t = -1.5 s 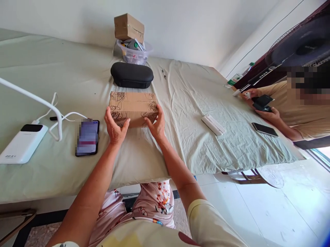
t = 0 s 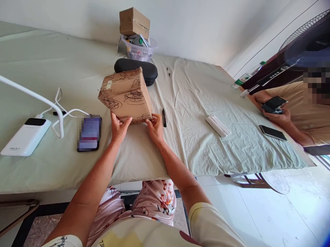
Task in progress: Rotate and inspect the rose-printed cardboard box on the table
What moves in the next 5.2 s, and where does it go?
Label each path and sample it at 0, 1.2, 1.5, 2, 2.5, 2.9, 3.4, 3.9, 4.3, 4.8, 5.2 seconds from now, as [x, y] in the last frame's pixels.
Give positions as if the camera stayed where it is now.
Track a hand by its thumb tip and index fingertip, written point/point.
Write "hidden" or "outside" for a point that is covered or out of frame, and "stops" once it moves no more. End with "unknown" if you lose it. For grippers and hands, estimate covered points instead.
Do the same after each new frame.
rose-printed cardboard box: [127, 97] [141, 96] [142, 96] [136, 103] [140, 107] [141, 107] [139, 109] [138, 108] [138, 108] [135, 106] [135, 105]
black marker pen: [164, 117] [164, 117] hidden hidden hidden hidden hidden hidden [164, 117] [174, 108] [153, 123]
left hand: [131, 116]/[115, 103] [124, 115]/[115, 107] [122, 114]/[118, 108] [121, 114]/[120, 107] [128, 116]/[124, 109] [132, 117]/[125, 111] [130, 117]/[123, 109] [130, 116]/[123, 108] [128, 116]/[122, 107] [123, 115]/[121, 105] [123, 115]/[120, 105]
right hand: [146, 118]/[150, 115] [148, 118]/[144, 127] [148, 116]/[158, 107] [155, 114]/[159, 110] [152, 116]/[160, 108] [157, 114]/[165, 103] [157, 114]/[162, 103] [164, 113]/[162, 103] [162, 119]/[163, 113] [162, 112]/[170, 104] [149, 127]/[148, 124]

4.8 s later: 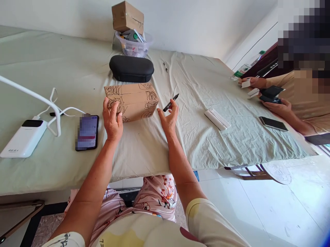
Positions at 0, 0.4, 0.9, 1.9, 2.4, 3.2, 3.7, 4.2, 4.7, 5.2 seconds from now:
black marker pen: [171, 103] [150, 118] [159, 117] [166, 111] stops
smartphone with lit screen: [87, 132] [87, 132] [87, 132] [87, 132] [87, 132] [88, 131] [97, 137] [124, 127] [139, 122] [131, 123]
left hand: [120, 112]/[117, 103] [120, 112]/[117, 102] [120, 112]/[117, 103] [111, 117]/[107, 109] [113, 120]/[106, 109] [96, 133]/[82, 134] [106, 144]/[88, 138] [136, 137]/[115, 129] [147, 131]/[125, 121] [140, 131]/[117, 121]
right hand: [159, 108]/[167, 99] [146, 123]/[146, 120] [156, 113]/[155, 117] [157, 115]/[161, 107] [150, 120]/[149, 107] [151, 117]/[149, 108] [152, 117]/[149, 109] [155, 117]/[153, 111] [143, 148]/[142, 145] [143, 145]/[138, 139]

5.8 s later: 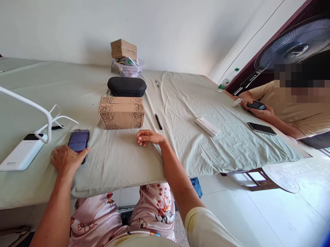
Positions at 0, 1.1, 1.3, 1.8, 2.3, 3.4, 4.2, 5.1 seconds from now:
rose-printed cardboard box: [122, 113] [124, 111] [121, 109] [124, 107] [121, 107] [124, 106] [126, 109] [121, 116]
left hand: [89, 150]/[74, 149] [111, 130]/[105, 122] [105, 128]/[100, 120] [107, 126]/[96, 118] [123, 130]/[119, 121] [120, 127]/[104, 115] [119, 127]/[110, 119] [113, 126]/[107, 117]
right hand: [137, 139]/[137, 138] [138, 125]/[148, 109] [139, 124]/[148, 110] [146, 121]/[151, 115] [144, 121]/[150, 116] [131, 131]/[133, 134] [152, 117]/[154, 115] [141, 129]/[142, 129]

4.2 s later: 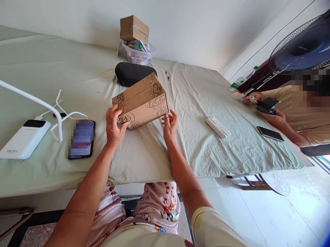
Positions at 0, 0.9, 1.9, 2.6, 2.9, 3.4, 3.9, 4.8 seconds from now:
rose-printed cardboard box: [141, 102] [134, 109] [136, 109] [138, 116] [140, 115] [134, 112] [128, 109] [135, 110]
left hand: [130, 121]/[121, 112] [123, 119]/[117, 109] [124, 123]/[108, 110] [117, 119]/[106, 105] [124, 121]/[121, 114] [125, 120]/[119, 114] [130, 123]/[127, 112] [129, 125]/[130, 120]
right hand: [166, 113]/[167, 111] [150, 124]/[151, 124] [158, 119]/[158, 116] [162, 117]/[158, 116] [163, 115]/[159, 120] [151, 121]/[154, 113] [142, 128]/[140, 121] [154, 118]/[154, 113]

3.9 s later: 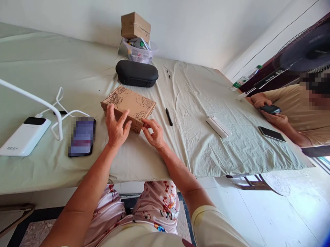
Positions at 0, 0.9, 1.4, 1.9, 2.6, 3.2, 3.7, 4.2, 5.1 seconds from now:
rose-printed cardboard box: [129, 108] [136, 108] [135, 106] [132, 106] [140, 102] [136, 101] [137, 104] [136, 104] [147, 109]
left hand: [131, 121]/[128, 111] [129, 123]/[131, 119] [121, 119]/[124, 116] [114, 121]/[118, 114] unknown
right hand: [143, 127]/[140, 120] [154, 117]/[155, 112] [149, 119]/[151, 125] [144, 123]/[148, 124] [153, 118]/[156, 114] [143, 126]/[145, 117] [137, 131]/[142, 131] [136, 135]/[132, 130] [142, 127]/[141, 119]

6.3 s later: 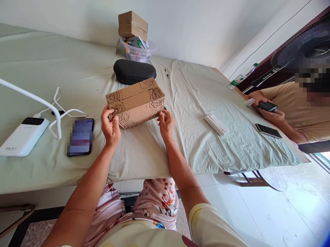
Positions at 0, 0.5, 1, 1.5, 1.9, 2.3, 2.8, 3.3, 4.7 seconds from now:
rose-printed cardboard box: [136, 103] [135, 102] [136, 100] [137, 111] [137, 110] [135, 109] [135, 107] [134, 106] [137, 110]
left hand: [116, 118]/[112, 111] [123, 117]/[106, 104] [124, 117]/[113, 108] [123, 117]/[122, 112] [131, 121]/[133, 117] [124, 118]/[124, 113] [121, 118]/[113, 109] [120, 124]/[111, 112] [119, 117]/[118, 110]
right hand: [160, 110]/[159, 112] [159, 111]/[159, 114] [160, 111]/[161, 113] [161, 111]/[161, 114] [139, 124]/[134, 117] [155, 115]/[153, 112] [153, 116]/[154, 113] [150, 122]/[151, 122] [160, 115]/[158, 109]

